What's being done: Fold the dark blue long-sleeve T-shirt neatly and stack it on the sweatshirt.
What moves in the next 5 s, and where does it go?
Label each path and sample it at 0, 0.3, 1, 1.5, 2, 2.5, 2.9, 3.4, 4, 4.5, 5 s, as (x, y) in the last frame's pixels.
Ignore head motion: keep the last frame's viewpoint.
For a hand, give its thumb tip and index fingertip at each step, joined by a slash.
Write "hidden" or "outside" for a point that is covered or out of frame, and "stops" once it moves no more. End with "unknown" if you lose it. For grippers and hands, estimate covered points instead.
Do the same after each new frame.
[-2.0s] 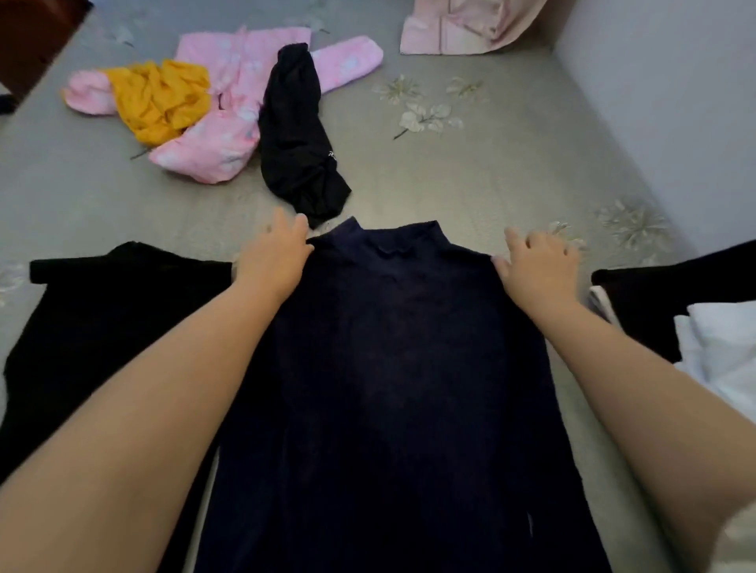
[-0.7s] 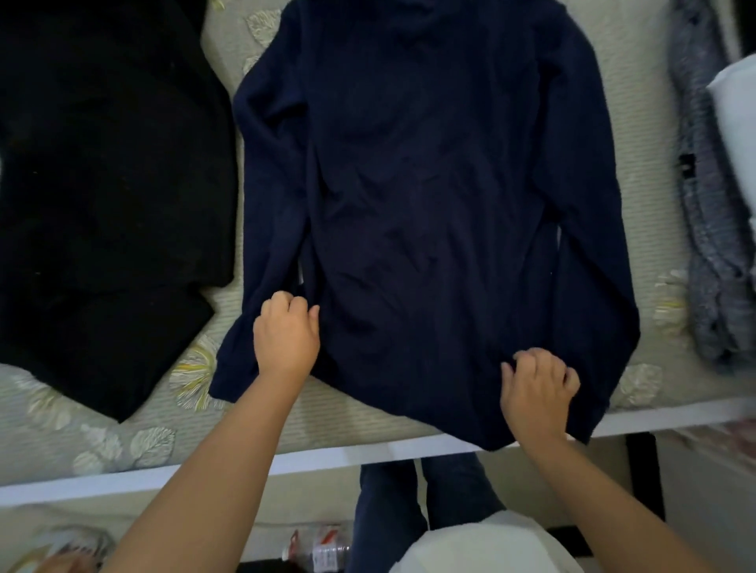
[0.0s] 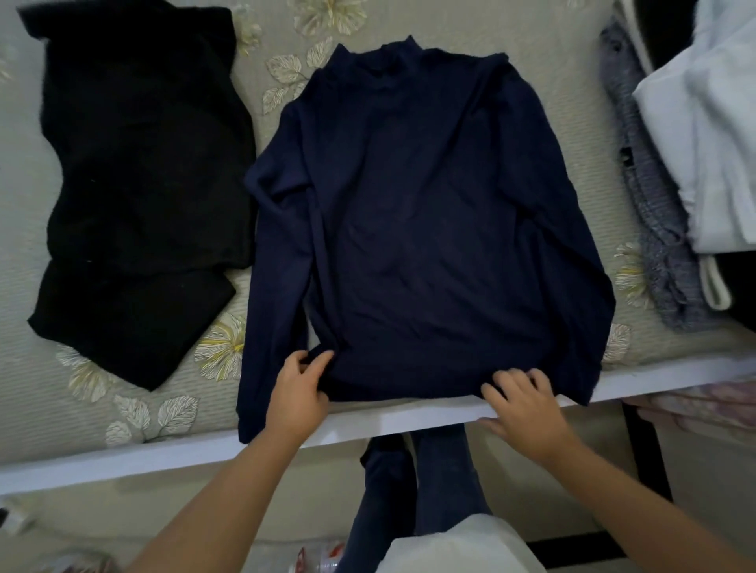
dark blue long-sleeve T-shirt: (425, 230) (424, 222) (424, 237) (429, 243) (420, 206) (413, 139) (403, 122) (419, 152) (416, 158) (408, 176) (394, 160)
left hand: (318, 387)/(322, 346) (330, 382)/(329, 346) (347, 375)/(346, 335) (350, 232)/(341, 238) (309, 87)/(299, 101) (291, 18)/(287, 29) (298, 11)/(286, 22) (403, 48)/(396, 22) (456, 109)/(441, 79) (379, 144)/(364, 114) (285, 153)/(267, 132)
right hand: (485, 414)/(499, 392) (518, 381)/(497, 374) (537, 364)/(524, 347) (530, 199)/(530, 191) (487, 64)/(504, 67) (514, 8)/(521, 14) outside (521, 39)/(533, 36) (630, 88)/(629, 106) (579, 122)/(584, 111) (402, 148)/(372, 129)

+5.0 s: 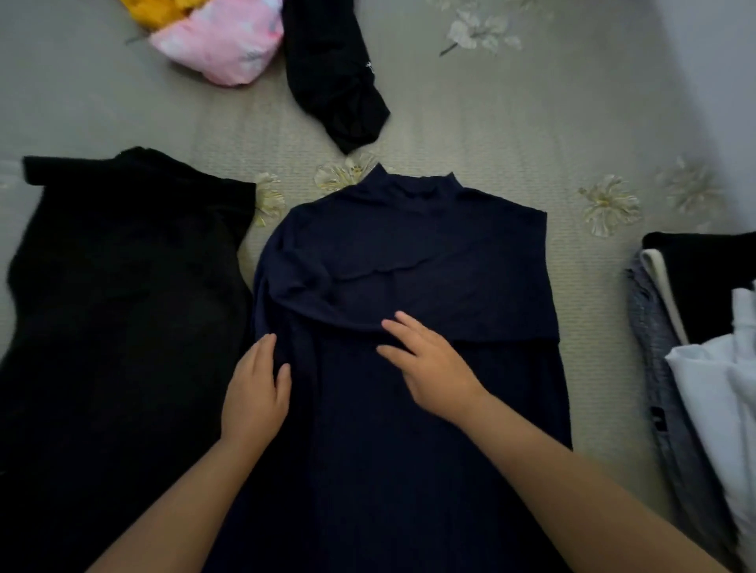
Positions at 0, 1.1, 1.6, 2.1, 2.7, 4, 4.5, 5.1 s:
dark blue long-sleeve T-shirt: (408, 396) (427, 347) (425, 342) (426, 355) (414, 328) (411, 406) (373, 422) (389, 452)
left hand: (283, 364)/(268, 333) (382, 258)/(378, 261) (362, 260)/(352, 237) (280, 270)/(261, 263) (307, 240)/(295, 225) (270, 456)/(239, 415) outside/(178, 562) (17, 240)/(33, 217)
right hand: (418, 379)/(388, 356) (553, 230)/(548, 232) (500, 291)/(508, 261) (529, 344)/(510, 300) (477, 233)/(479, 234) (399, 379)/(400, 341) (350, 497)/(341, 455) (407, 439)/(411, 401)

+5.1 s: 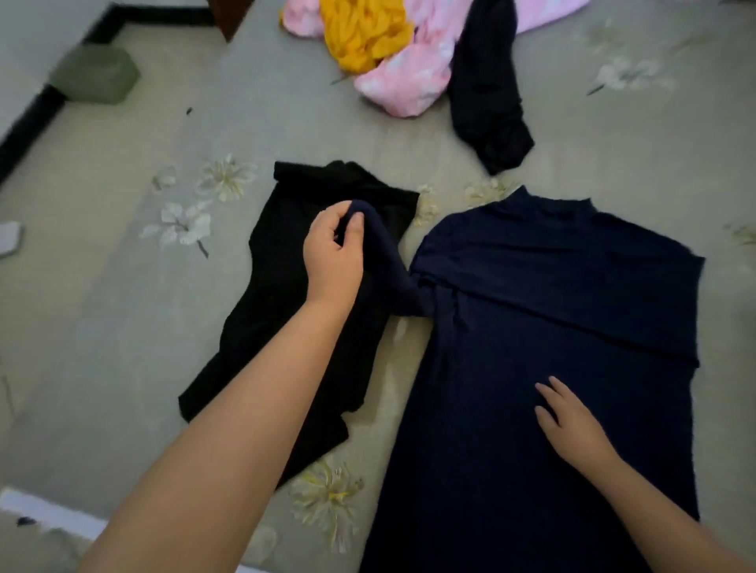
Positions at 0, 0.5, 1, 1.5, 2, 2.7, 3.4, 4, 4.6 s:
dark blue long-sleeve T-shirt: (549, 384) (557, 367) (551, 365) (555, 344) (548, 334) (547, 354) (547, 401) (544, 443) (557, 462)
left hand: (355, 214)/(357, 202) (644, 290)/(633, 270) (473, 264)/(469, 242) (456, 231)/(445, 231) (478, 253)/(473, 239) (482, 289)/(472, 258) (465, 518)/(454, 466) outside/(407, 568) outside/(396, 558)
right hand: (534, 407)/(536, 381) (692, 418)/(689, 410) (674, 350)/(687, 347) (692, 296)/(687, 292) (691, 288)/(699, 276) (608, 305)/(621, 285) (584, 556)/(595, 518) outside outside

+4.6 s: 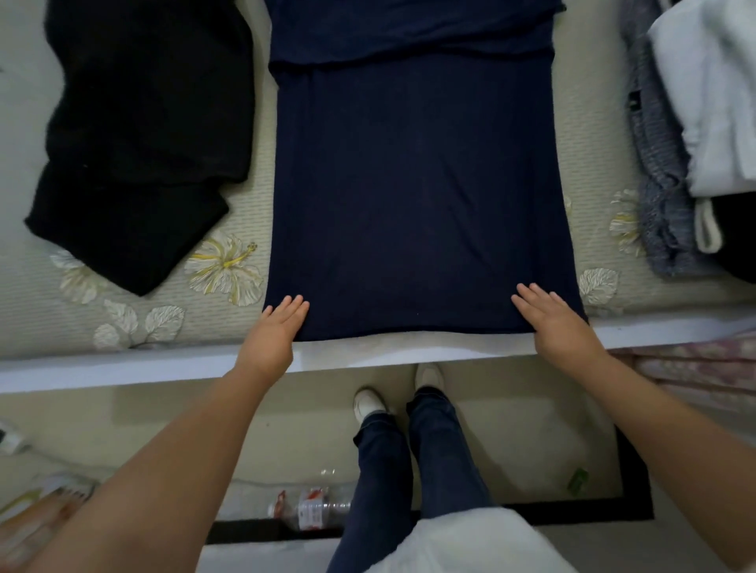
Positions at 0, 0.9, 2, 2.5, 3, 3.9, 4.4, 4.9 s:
dark blue long-sleeve T-shirt: (419, 142) (416, 104) (402, 56) (416, 65) (416, 65) (440, 129) (427, 127) (383, 173)
left hand: (271, 336)/(302, 290) (217, 132)/(241, 122) (268, 0)/(268, 9) (339, 42)/(330, 40) (323, 116)/(309, 88) (312, 224)/(303, 196) (307, 181)/(337, 162) (240, 250)/(281, 247)
right hand: (544, 320)/(513, 283) (618, 123)/(600, 130) outside (433, 30)/(440, 62) (430, 93)/(438, 91) (514, 234)/(484, 204) (333, 279)/(363, 242) (339, 321)/(330, 285)

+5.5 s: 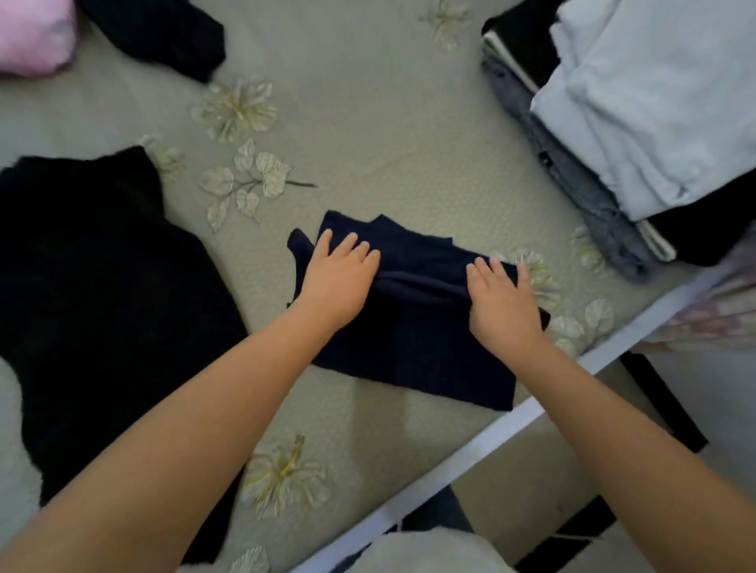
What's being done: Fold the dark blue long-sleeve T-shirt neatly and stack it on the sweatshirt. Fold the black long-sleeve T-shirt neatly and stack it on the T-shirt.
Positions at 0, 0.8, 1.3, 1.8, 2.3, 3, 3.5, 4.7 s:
dark blue long-sleeve T-shirt: (413, 319) (408, 320) (413, 322) (504, 231) outside (684, 67) (675, 70) (680, 90)
left hand: (360, 269)/(375, 239) (384, 244)/(401, 212) (370, 263)/(381, 255) (458, 196)/(460, 194) outside (621, 103)/(657, 53) (647, 40)/(658, 24) (585, 46)/(575, 23)
right hand: (479, 294)/(471, 254) (447, 260)/(460, 254) (466, 298)/(469, 277) (635, 240)/(609, 221) outside (689, 161)/(712, 121) (755, 92)/outside (649, 64)/(654, 34)

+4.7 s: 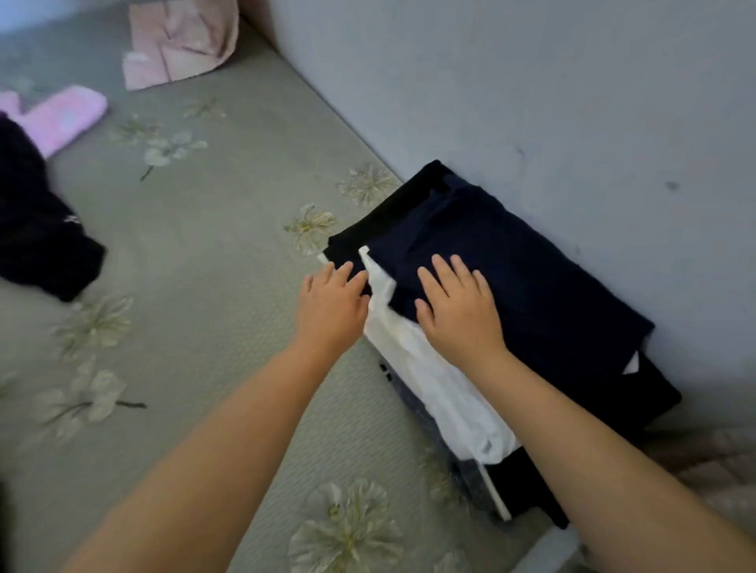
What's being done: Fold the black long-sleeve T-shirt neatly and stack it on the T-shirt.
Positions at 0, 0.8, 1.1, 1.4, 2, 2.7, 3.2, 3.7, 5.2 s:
dark blue long-sleeve T-shirt: (514, 295) hidden hidden hidden hidden hidden (456, 231) (456, 231) hidden
black long-sleeve T-shirt: outside outside outside outside outside (44, 545) outside outside hidden
left hand: (365, 292)/(363, 266) outside outside outside outside outside outside unknown
right hand: (425, 311)/(429, 281) outside outside outside outside outside (119, 529)/(122, 540) unknown

